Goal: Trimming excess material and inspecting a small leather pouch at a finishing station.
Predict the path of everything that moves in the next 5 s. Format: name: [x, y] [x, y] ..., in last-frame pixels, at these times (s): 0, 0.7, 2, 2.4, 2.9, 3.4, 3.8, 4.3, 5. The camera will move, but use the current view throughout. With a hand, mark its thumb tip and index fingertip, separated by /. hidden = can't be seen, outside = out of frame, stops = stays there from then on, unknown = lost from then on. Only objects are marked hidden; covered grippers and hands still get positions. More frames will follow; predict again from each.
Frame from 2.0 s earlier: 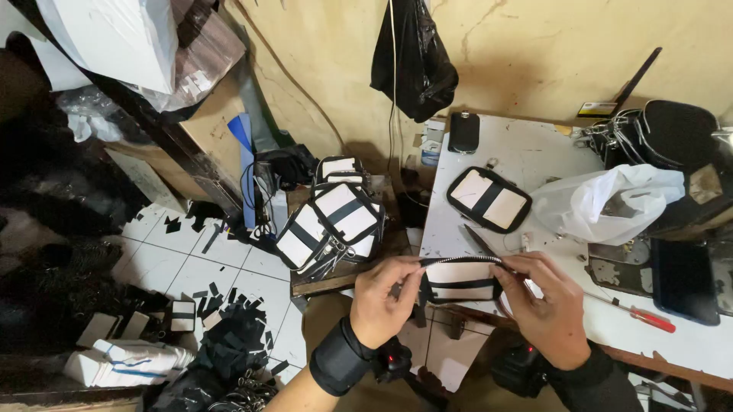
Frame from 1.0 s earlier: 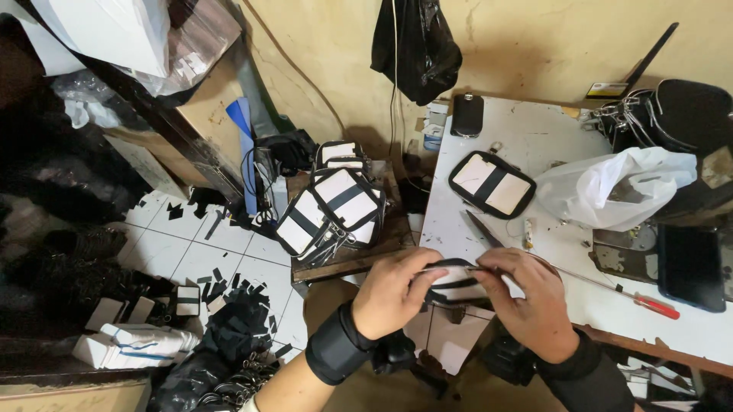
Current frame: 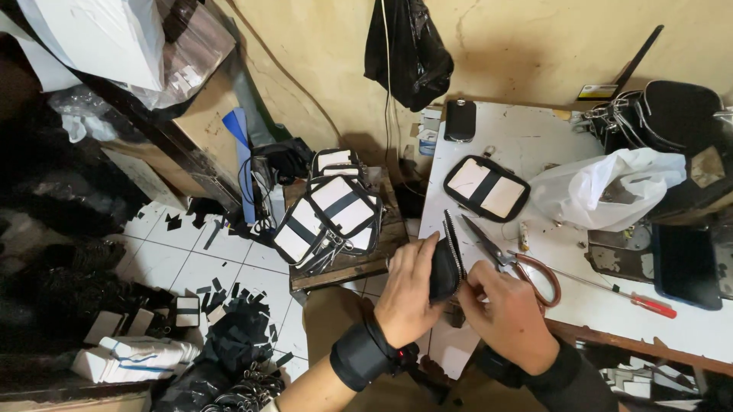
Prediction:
black and white zippered pouch: [447, 265] [442, 290] [439, 300] [438, 300] [441, 310] [447, 311] [449, 317] stops
left hand: [441, 302]/[435, 234] [458, 330]/[463, 275] [450, 363]/[476, 276] [464, 336]/[466, 286] [436, 320]/[456, 296] [417, 322]/[458, 294] [442, 331]/[463, 305] [442, 333]/[463, 307] [437, 327]/[462, 304]
right hand: [466, 284]/[478, 294] [461, 305]/[464, 285] [456, 304]/[456, 301] [454, 303]/[451, 299] [470, 308]/[471, 292] [487, 303]/[478, 295] [490, 292]/[472, 288] [487, 322]/[477, 312] [485, 319]/[470, 293]

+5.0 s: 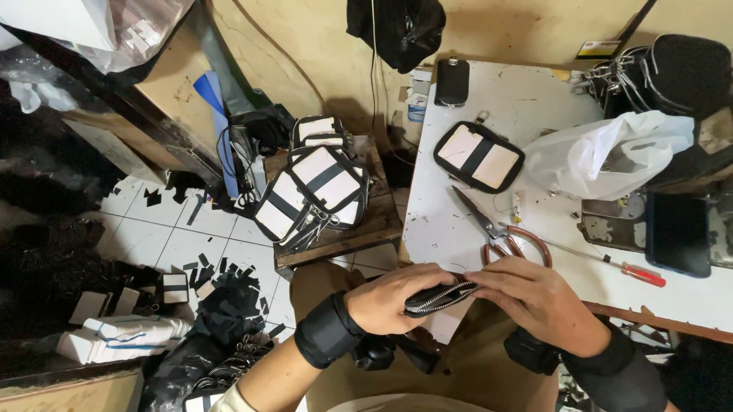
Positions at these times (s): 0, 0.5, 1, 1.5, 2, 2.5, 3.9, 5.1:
black and white zippered pouch: [440, 299] [441, 300] [440, 296] [443, 296] [444, 297] [446, 301] [442, 290] [417, 299]
large scissors with brown handles: [497, 232] [497, 232] [497, 232] [497, 232] [497, 232] [497, 232] [497, 232] [497, 290]
left hand: [429, 307]/[455, 283] [432, 306]/[458, 285] [430, 305]/[457, 284] [434, 307]/[459, 283] [434, 310]/[462, 283] [437, 316]/[465, 286] [456, 290]/[452, 265] [422, 275]/[419, 278]
right hand: [479, 299]/[464, 272] [483, 295]/[472, 282] [482, 294]/[474, 277] [484, 292]/[477, 276] [485, 293]/[473, 272] [488, 295]/[477, 278] [463, 274]/[456, 266] [492, 313]/[478, 288]

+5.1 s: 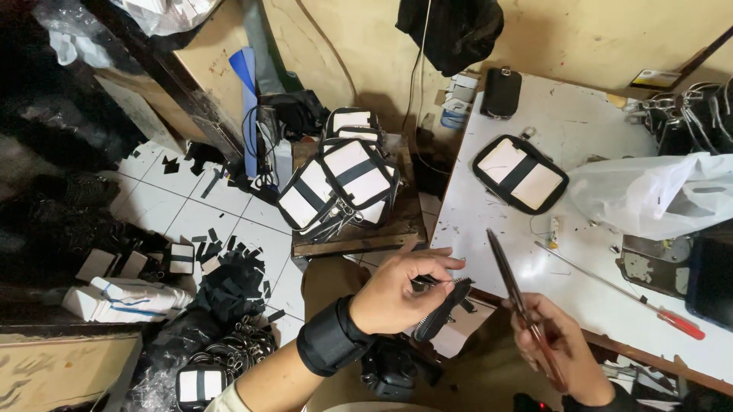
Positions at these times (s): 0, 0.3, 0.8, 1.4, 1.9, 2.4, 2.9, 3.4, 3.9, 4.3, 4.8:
black and white zippered pouch: [442, 310] [449, 309] [453, 317] [457, 318] [456, 323] [456, 325] [459, 328] [459, 336] [468, 293] [506, 270] [473, 252]
large scissors with brown handles: [522, 311] [503, 327] [499, 326] [499, 326] [497, 324] [497, 325] [500, 327] [503, 329] [545, 287] [544, 277] [544, 277]
left hand: [451, 286]/[447, 288] [454, 288]/[453, 293] [463, 290]/[457, 295] [465, 292]/[459, 296] [466, 296]/[459, 302] [465, 295]/[457, 304] [469, 300]/[460, 307] [473, 305]/[465, 311] [468, 270]/[470, 270] [501, 237]/[488, 238] [507, 212]/[491, 223]
right hand: [516, 335]/[501, 306] [513, 361]/[507, 312] [505, 353]/[476, 337] [508, 353]/[481, 337] [501, 349]/[472, 327] [499, 351]/[491, 310] [499, 349]/[476, 335] [507, 345]/[478, 336] [544, 311]/[550, 285] [595, 280]/[580, 264] [612, 249]/[594, 240]

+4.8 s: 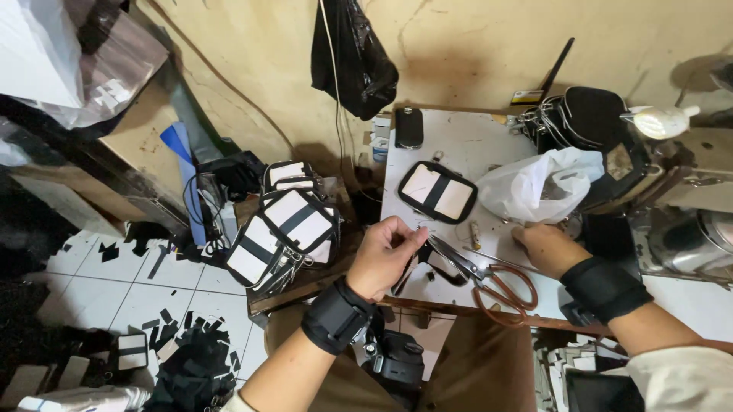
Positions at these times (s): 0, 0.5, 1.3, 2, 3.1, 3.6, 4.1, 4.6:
black and white zippered pouch: [408, 268] [440, 270] [419, 280] [431, 287] [423, 298] [420, 301] [420, 299] [419, 293]
small metal zipper slider: hidden [440, 255] [424, 247] [439, 249] [431, 247] [430, 250] [427, 247] [432, 251]
left hand: [427, 227]/[417, 239] [434, 236]/[426, 244] [426, 241]/[415, 239] [438, 256]/[430, 254] [438, 262]/[439, 250] [437, 263]/[437, 252] [430, 254]/[433, 252] [421, 253]/[427, 255]
right hand: [527, 244]/[514, 239] [446, 266]/[441, 260] [436, 259]/[426, 254] [446, 251]/[438, 250] [438, 253]/[429, 239] [438, 257]/[430, 247] [434, 255]/[426, 251] [443, 258]/[437, 251]

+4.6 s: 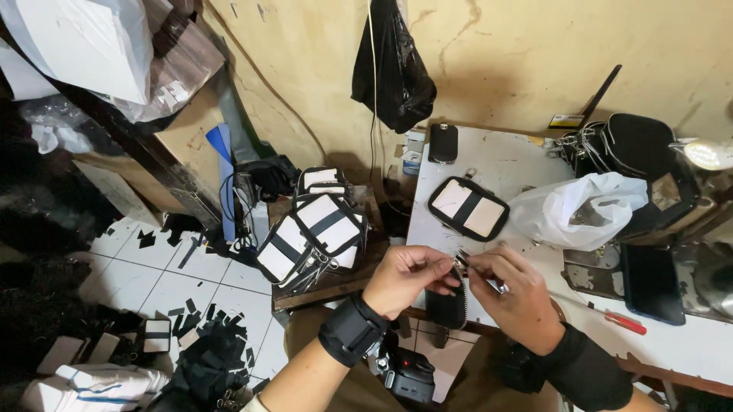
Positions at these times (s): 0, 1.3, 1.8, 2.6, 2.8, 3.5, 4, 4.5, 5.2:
black and white zippered pouch: [446, 302] [446, 303] [449, 304] [449, 306] [457, 307] [456, 304] [459, 305] [462, 308] [455, 309]
small metal zipper slider: [462, 262] [459, 270] [460, 274] [459, 273] [461, 273] [457, 275] [456, 279] [455, 285] [456, 278]
left hand: [450, 263]/[455, 266] [449, 267]/[453, 275] [452, 272]/[455, 276] [452, 272]/[455, 277] [455, 273]/[458, 278] [446, 272]/[453, 273] [448, 273]/[452, 277] [452, 277]/[453, 284] [450, 272]/[454, 278]
right hand: [473, 270]/[467, 263] [473, 279]/[466, 268] [470, 278]/[475, 275] [469, 278]/[470, 274] [472, 274]/[473, 275] [465, 287]/[465, 281] [463, 290]/[464, 284] stops

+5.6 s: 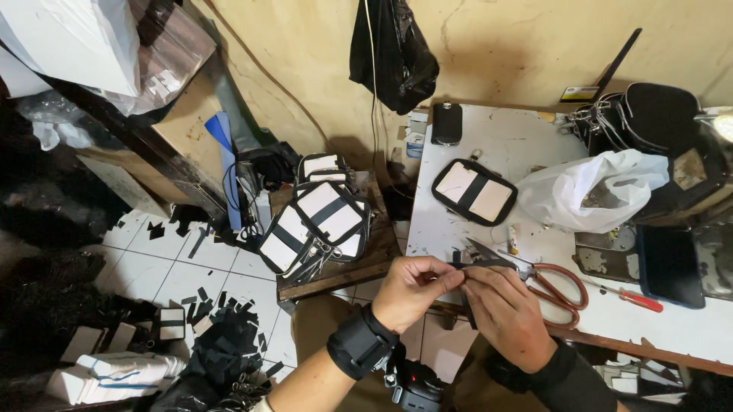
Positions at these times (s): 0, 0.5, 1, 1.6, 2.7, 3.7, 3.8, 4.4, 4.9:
black and white zippered pouch: [468, 304] [468, 305] [467, 306] [457, 306] [441, 307] [437, 291] [434, 290] [433, 296] [428, 302]
red-handled screwdriver: [600, 287] [600, 287] [600, 287] [600, 287] [600, 287] hidden hidden [557, 259] [547, 250]
small metal zipper slider: [460, 274] [459, 276] [459, 277] [455, 275] hidden [460, 255] [457, 255] [456, 260] [453, 265]
left hand: [461, 278]/[462, 277] [460, 278]/[460, 276] [455, 277]/[457, 278] [448, 274]/[456, 274] [463, 276]/[460, 279] [479, 270]/[480, 266] [471, 268]/[473, 263] [452, 262]/[453, 257] [450, 269]/[451, 264]
right hand: [465, 288]/[465, 283] [466, 289]/[465, 282] [463, 290]/[462, 283] [459, 291]/[463, 286] [464, 284]/[464, 285] [586, 283]/[581, 278] [586, 278]/[580, 274] [577, 268]/[571, 266] [561, 257]/[559, 255]

